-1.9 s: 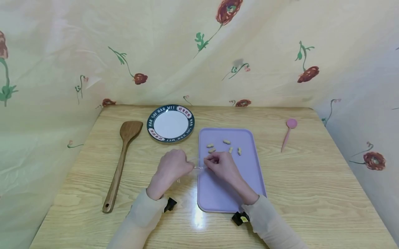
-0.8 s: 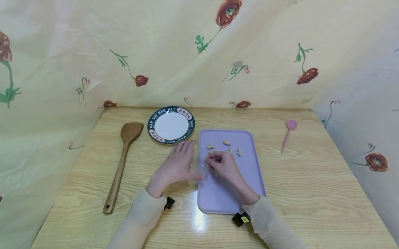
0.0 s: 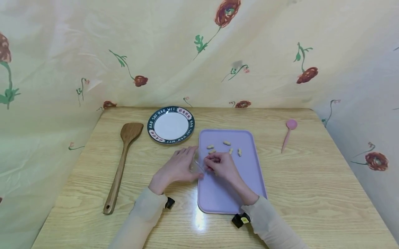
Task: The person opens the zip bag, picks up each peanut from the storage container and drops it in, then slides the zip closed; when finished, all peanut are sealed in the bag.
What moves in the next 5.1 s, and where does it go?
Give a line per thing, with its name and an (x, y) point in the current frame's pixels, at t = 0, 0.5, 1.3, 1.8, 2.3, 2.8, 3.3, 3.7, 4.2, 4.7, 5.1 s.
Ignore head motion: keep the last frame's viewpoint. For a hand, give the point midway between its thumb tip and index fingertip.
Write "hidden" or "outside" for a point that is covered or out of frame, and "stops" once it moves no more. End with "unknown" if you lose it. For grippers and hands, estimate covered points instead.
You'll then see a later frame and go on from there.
peanut in shell: (239, 152) (239, 152) (239, 152) (239, 152) (240, 151) (229, 152) (206, 159) (199, 161) hidden hidden hidden
right hand: (211, 160) (213, 160) (245, 146) (246, 153) (245, 153) (236, 152) (212, 160) (206, 161) (206, 162) (206, 163) (208, 161)

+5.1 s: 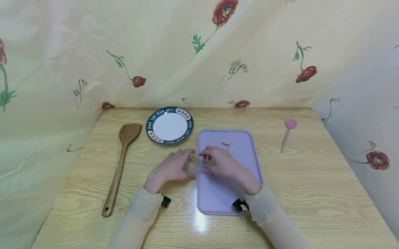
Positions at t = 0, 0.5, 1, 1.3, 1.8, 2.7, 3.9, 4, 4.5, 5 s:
peanut in shell: (226, 144) (225, 143) (225, 143) (226, 143) (226, 143) (214, 149) hidden hidden hidden hidden
right hand: (207, 161) (226, 145) (232, 143) (233, 144) (233, 144) (220, 150) (205, 165) (205, 165) (205, 165) (220, 152)

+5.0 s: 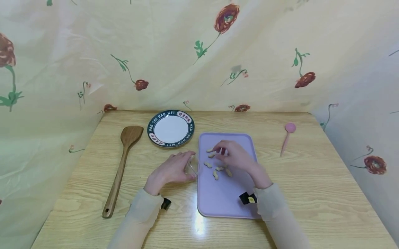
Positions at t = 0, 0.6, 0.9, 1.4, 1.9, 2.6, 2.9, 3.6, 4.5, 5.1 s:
peanut in shell: (230, 154) (230, 154) (231, 154) (230, 155) (229, 154) (218, 155) (208, 160) (197, 170) hidden hidden
right hand: (220, 155) (236, 152) (237, 155) (237, 156) (236, 156) (224, 157) (214, 161) (207, 167) (210, 164) (229, 154)

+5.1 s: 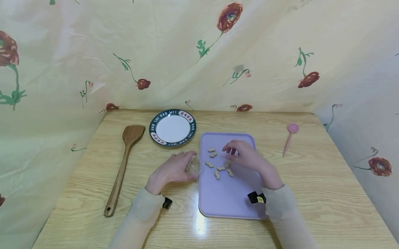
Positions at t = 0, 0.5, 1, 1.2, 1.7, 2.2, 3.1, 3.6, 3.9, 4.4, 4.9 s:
peanut in shell: (228, 165) (228, 165) (228, 164) (228, 164) (229, 162) (223, 161) (201, 170) (196, 169) hidden hidden hidden
right hand: (231, 155) (236, 162) (235, 163) (235, 164) (237, 162) (230, 161) (209, 168) (208, 169) (208, 169) (213, 164) (229, 162)

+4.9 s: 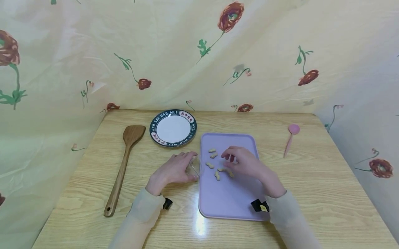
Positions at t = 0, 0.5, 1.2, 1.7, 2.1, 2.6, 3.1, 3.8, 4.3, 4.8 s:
peanut in shell: (231, 174) (231, 174) (230, 172) (230, 170) (223, 166) (208, 163) (199, 169) hidden hidden hidden
right hand: (229, 162) (237, 173) (236, 174) (236, 173) (230, 169) (215, 164) (209, 169) (208, 170) (210, 166) (226, 158)

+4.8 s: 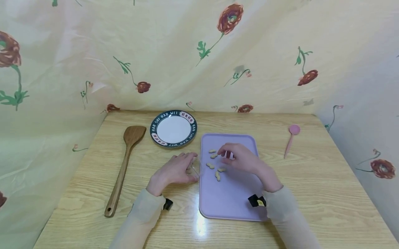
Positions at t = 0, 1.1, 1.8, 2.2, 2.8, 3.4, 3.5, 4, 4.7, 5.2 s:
peanut in shell: (221, 169) (221, 170) (222, 168) (218, 162) (203, 167) (197, 170) (196, 170) hidden hidden hidden
right hand: (226, 158) (229, 171) (230, 170) (226, 163) (211, 166) (208, 169) (208, 169) (209, 168) (215, 163) (224, 168)

